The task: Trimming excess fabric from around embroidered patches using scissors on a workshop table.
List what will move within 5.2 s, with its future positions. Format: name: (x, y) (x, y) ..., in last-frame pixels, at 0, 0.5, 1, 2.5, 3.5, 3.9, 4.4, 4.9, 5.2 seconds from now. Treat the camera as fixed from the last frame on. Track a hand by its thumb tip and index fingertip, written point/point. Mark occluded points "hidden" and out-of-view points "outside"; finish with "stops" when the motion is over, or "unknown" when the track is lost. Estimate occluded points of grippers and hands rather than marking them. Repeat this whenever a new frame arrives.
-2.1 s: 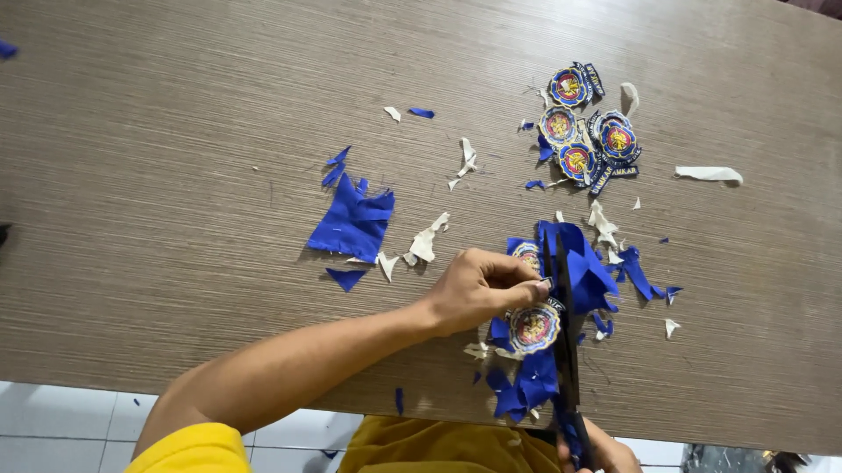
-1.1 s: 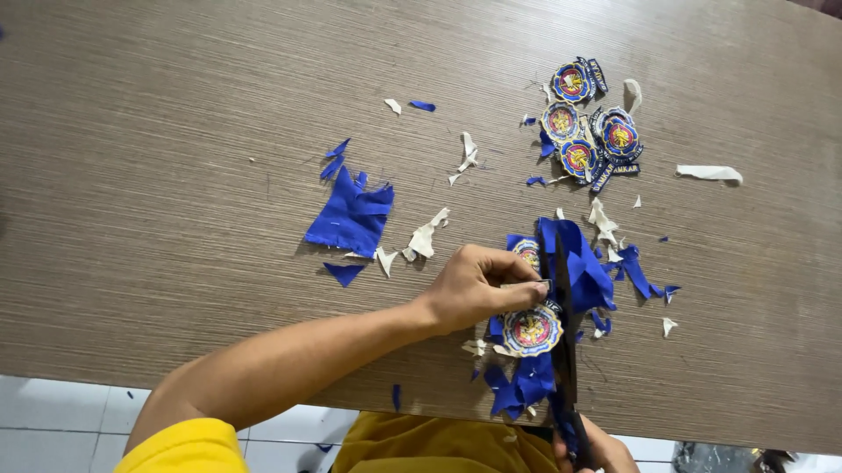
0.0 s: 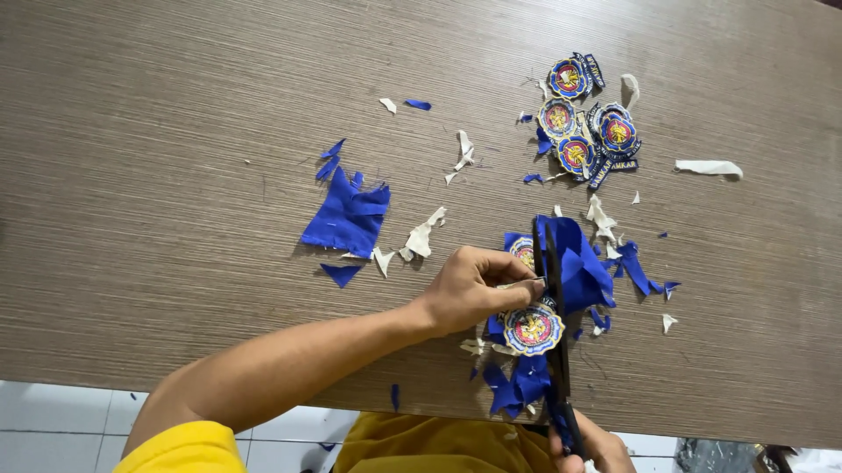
large black scissors: (558, 348) (590, 349) hidden (563, 353) (562, 345) (563, 345) (564, 344) (609, 349) (672, 289)
round embroidered patch with banner: (533, 325) (532, 307) (534, 276) (513, 267) (512, 271) (513, 271) (513, 274) (520, 264) (525, 285)
left hand: (540, 292)/(536, 294) (534, 305)/(554, 260) (535, 293)/(534, 260) (532, 290)/(524, 240) (527, 297)/(520, 241) (528, 300)/(524, 244) (530, 302)/(525, 245) (532, 267)/(538, 268) (539, 295)/(536, 272)
right hand: (569, 442)/(554, 453) (589, 432)/(571, 453) unknown

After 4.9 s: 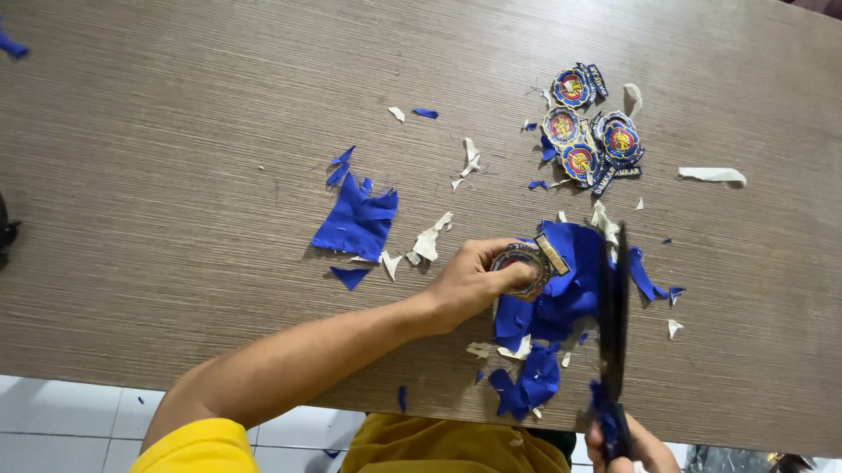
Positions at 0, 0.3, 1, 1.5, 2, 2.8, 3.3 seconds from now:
large black scissors: (613, 352) (675, 292) (697, 233) (722, 257) (553, 262) (790, 244) (616, 362)
round embroidered patch with banner: (525, 267) (530, 287) (531, 312) (531, 317) (532, 322) (533, 313) (531, 298)
left hand: (536, 270)/(542, 271) (544, 297)/(541, 275) (544, 310)/(552, 290) (548, 308)/(553, 296) (543, 317)/(553, 308) (541, 299)/(543, 299) (540, 278)/(538, 282)
right hand: (618, 454)/(599, 444) (575, 379)/(595, 381) (563, 320)/(583, 323) (567, 324)/(590, 333) (553, 317)/(577, 335) (678, 320)/(689, 324) (657, 403)/(645, 417)

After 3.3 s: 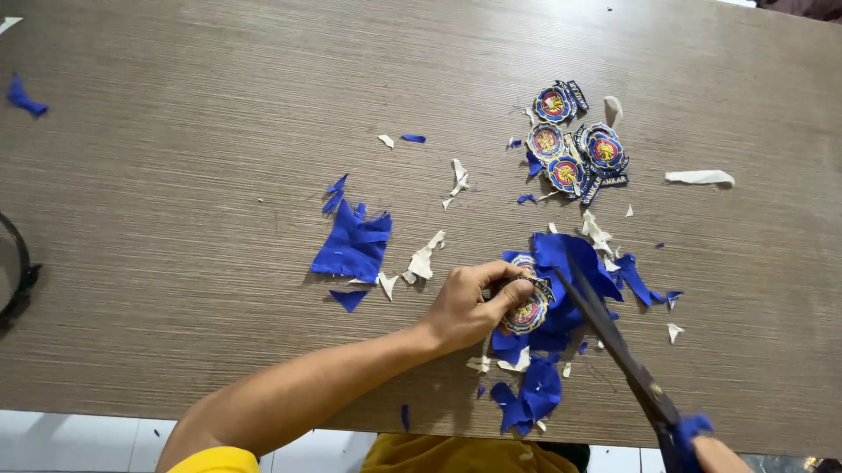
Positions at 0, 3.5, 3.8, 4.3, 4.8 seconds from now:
large black scissors: (629, 368) (617, 372) (644, 366) (613, 357) (608, 357)
round embroidered patch with banner: (524, 307) (526, 326) (529, 323) (522, 306) (523, 286)
left hand: (531, 287)/(531, 291) (541, 308)/(541, 309) (540, 311)/(545, 303) (536, 299)/(531, 234) (532, 295)/(541, 257)
right hand: (674, 409)/(663, 423) (722, 446)/(733, 440) (657, 444)/(660, 444) (626, 439)/(646, 457) (613, 436)/(643, 440)

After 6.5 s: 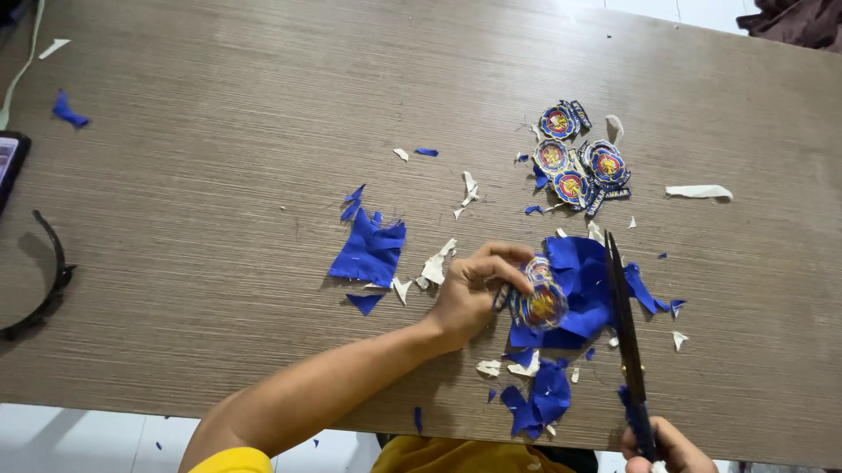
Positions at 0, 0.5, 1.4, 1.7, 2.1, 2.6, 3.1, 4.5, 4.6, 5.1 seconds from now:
large black scissors: (630, 355) (615, 327) (644, 275) (701, 272) (669, 265) (588, 370) (565, 365) (572, 365) (572, 365) (580, 368)
round embroidered patch with banner: (538, 304) (561, 323) (545, 337) (558, 329) (545, 322) (529, 295) (529, 296) (531, 299) stops
left hand: (519, 284)/(527, 288) (544, 316)/(559, 286) (518, 261)/(531, 241) (548, 329)/(549, 318) (553, 328)/(552, 321) (542, 304)/(537, 286) (541, 305)/(535, 291) (542, 307)/(530, 283) (542, 307)/(532, 281) (545, 310)/(540, 280)
right hand: (627, 451)/(629, 455) (597, 422)/(597, 417) (565, 354)/(582, 360) (571, 345)/(593, 359) (560, 339)/(577, 351) (602, 453)/(583, 457) (584, 466)/(560, 435) (580, 465)/(583, 464) (580, 468)/(585, 463) (593, 468)/(592, 459)

